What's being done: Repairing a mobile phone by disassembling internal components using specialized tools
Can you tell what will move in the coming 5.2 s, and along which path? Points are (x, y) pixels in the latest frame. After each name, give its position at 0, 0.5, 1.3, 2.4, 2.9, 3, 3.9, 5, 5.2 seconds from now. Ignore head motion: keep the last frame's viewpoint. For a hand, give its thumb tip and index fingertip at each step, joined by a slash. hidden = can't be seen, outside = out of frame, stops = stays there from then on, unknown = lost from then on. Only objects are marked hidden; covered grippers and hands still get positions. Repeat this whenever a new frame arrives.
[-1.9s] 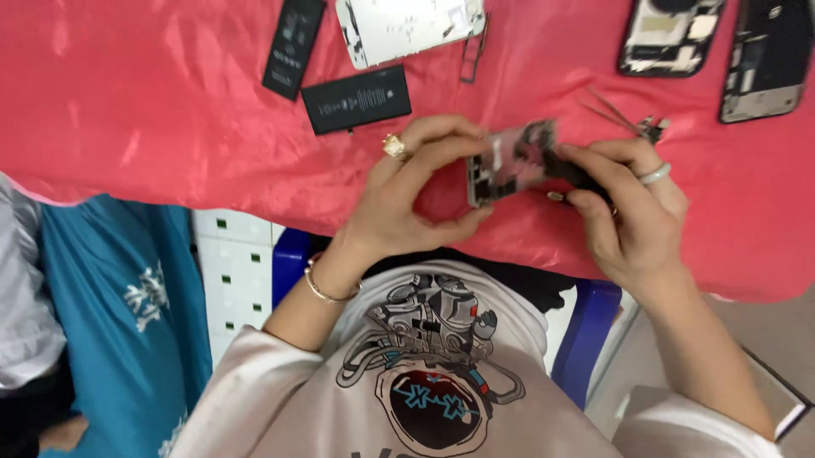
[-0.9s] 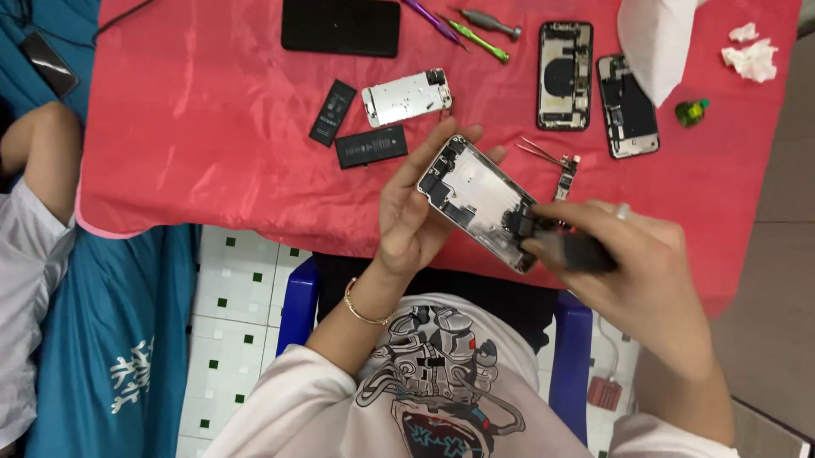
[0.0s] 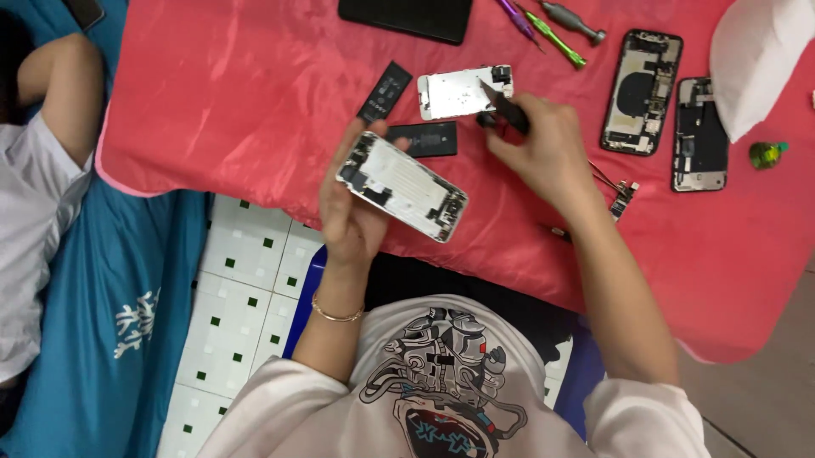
silver phone rear housing: (401, 187) (416, 211) (532, 339) (560, 355) (552, 355) (552, 353) (563, 364) stops
black-handled knife: (506, 107) (484, 75) (556, 326) (573, 337) (565, 338) (565, 339) (580, 343) stops
small black phone module: (486, 120) (445, 84) stops
left hand: (335, 183)/(355, 122) (347, 208)/(379, 138) (476, 364)/(497, 261) (503, 401)/(516, 293) (492, 387)/(513, 282) (488, 385)/(511, 279) (504, 407)/(518, 292) (518, 416)/(524, 301) (520, 421)/(519, 309)
right hand: (487, 136)/(502, 117) (469, 102)/(486, 75) (580, 319)/(570, 313) (589, 320)/(587, 325) (578, 328)/(583, 332) (575, 330)/(583, 332) (594, 333)/(604, 333) stops

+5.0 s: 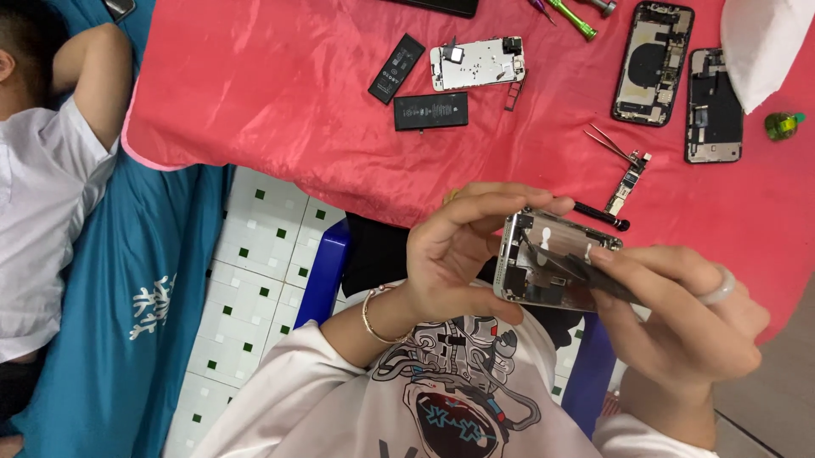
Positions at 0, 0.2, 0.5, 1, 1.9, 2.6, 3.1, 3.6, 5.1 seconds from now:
silver phone rear housing: (558, 262) (555, 263) (557, 268) (561, 273) (538, 300) (555, 302) (558, 309) (557, 304) (553, 317)
black-handled knife: (586, 272) (586, 274) (580, 281) (576, 281) (564, 353) (563, 350) (565, 359) (545, 350) (602, 333)
left hand: (516, 323)/(522, 204) (518, 331)/(516, 211) (514, 336)/(516, 215) (516, 340)/(522, 220) (485, 289)/(553, 231) (511, 306)/(572, 238) (510, 302)/(580, 245) (509, 300)/(580, 251) (515, 280)/(570, 245)
right hand: (597, 261)/(608, 258) (598, 263)/(607, 257) (588, 278)/(600, 266) (581, 273)/(595, 267) (572, 276)/(561, 256) (567, 275)/(587, 299) (566, 281)/(572, 283) (573, 285)/(568, 278) (572, 270)/(586, 258)

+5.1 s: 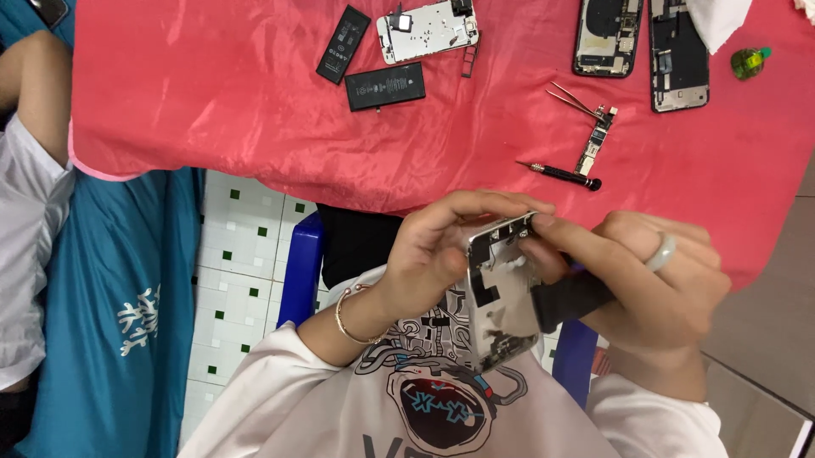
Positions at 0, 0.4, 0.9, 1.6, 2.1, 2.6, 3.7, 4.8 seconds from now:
silver phone rear housing: (504, 291) (528, 293) (537, 293) (535, 300) (523, 303) (523, 306) (533, 307) (509, 272)
black-handled knife: (560, 302) (586, 265) (600, 238) (598, 236) (607, 241) (609, 244) (637, 249) (602, 197)
left hand: (457, 258)/(520, 213) (472, 227)/(514, 190) (464, 190)/(512, 187) (464, 191)/(523, 193) (460, 187)/(534, 193) (462, 189)/(538, 199) (472, 186)/(548, 201) (490, 207)/(533, 200)
right hand: (525, 239)/(539, 224) (528, 221)/(549, 199) (616, 256)/(608, 212) (620, 246)/(614, 206) (632, 256)/(619, 215) (643, 264)/(617, 220) (641, 263)/(632, 220) (542, 225)/(558, 198)

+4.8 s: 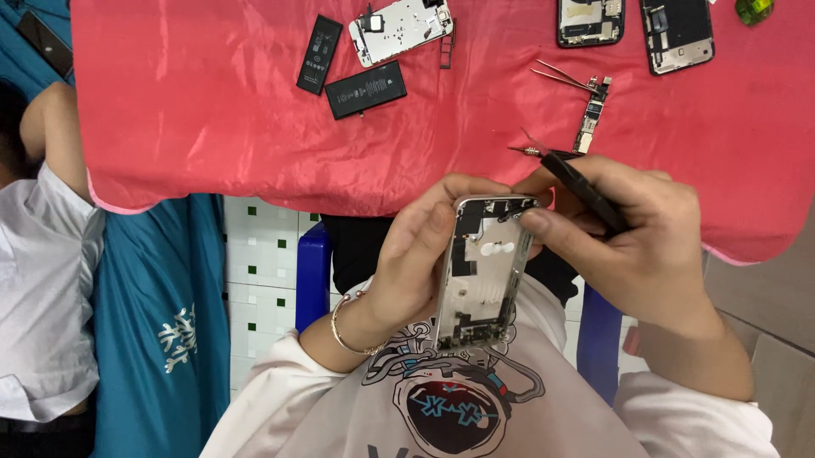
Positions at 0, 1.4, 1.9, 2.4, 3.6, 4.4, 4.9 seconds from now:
silver phone rear housing: (484, 272) (462, 245) (462, 230) (458, 242) (462, 234) (458, 244) (459, 248)
black-handled knife: (576, 183) (544, 209) (547, 191) (546, 212) (549, 193) (531, 227) (533, 212)
left hand: (448, 210)/(501, 195) (481, 240)/(478, 221) (477, 216)/(466, 211) (481, 230)/(473, 223) (473, 203)/(465, 184) (471, 211)/(461, 199) (473, 209)/(462, 201)
right hand: (517, 219)/(531, 189) (499, 227)/(518, 214) (502, 213)/(516, 204) (498, 227)/(515, 223) (495, 206)/(506, 185) (491, 212)/(503, 201) (482, 216)/(498, 199)

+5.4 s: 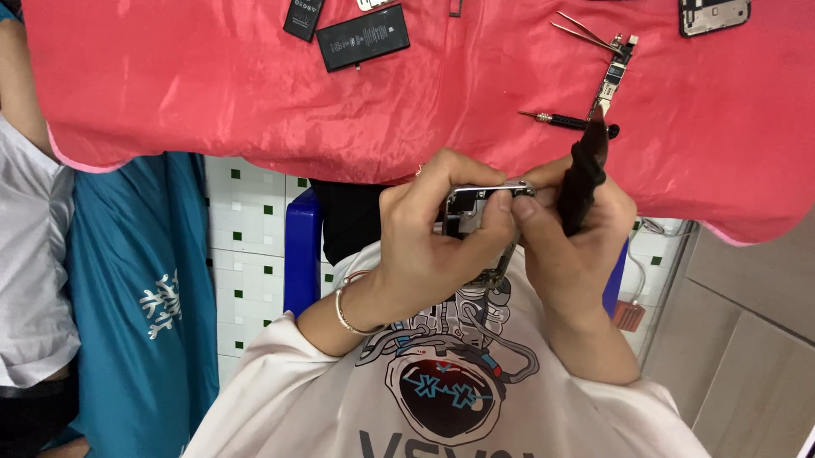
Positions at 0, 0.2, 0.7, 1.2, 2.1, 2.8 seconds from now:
silver phone rear housing: (484, 232) (484, 230) (482, 229) (487, 245) (486, 251) (473, 276)
black-handled knife: (585, 168) (584, 167) (593, 160) (601, 146) (589, 176) (554, 163)
left hand: (500, 194)/(493, 186) (503, 196)/(496, 187) (494, 193)/(494, 184) (486, 199)/(504, 177) (483, 225)/(511, 197) (474, 223)/(512, 189)
right hand: (523, 202)/(530, 189) (523, 201)/(528, 187) (518, 188)/(526, 185) (520, 192)/(532, 187) (514, 220)/(529, 208) (512, 221)/(524, 210)

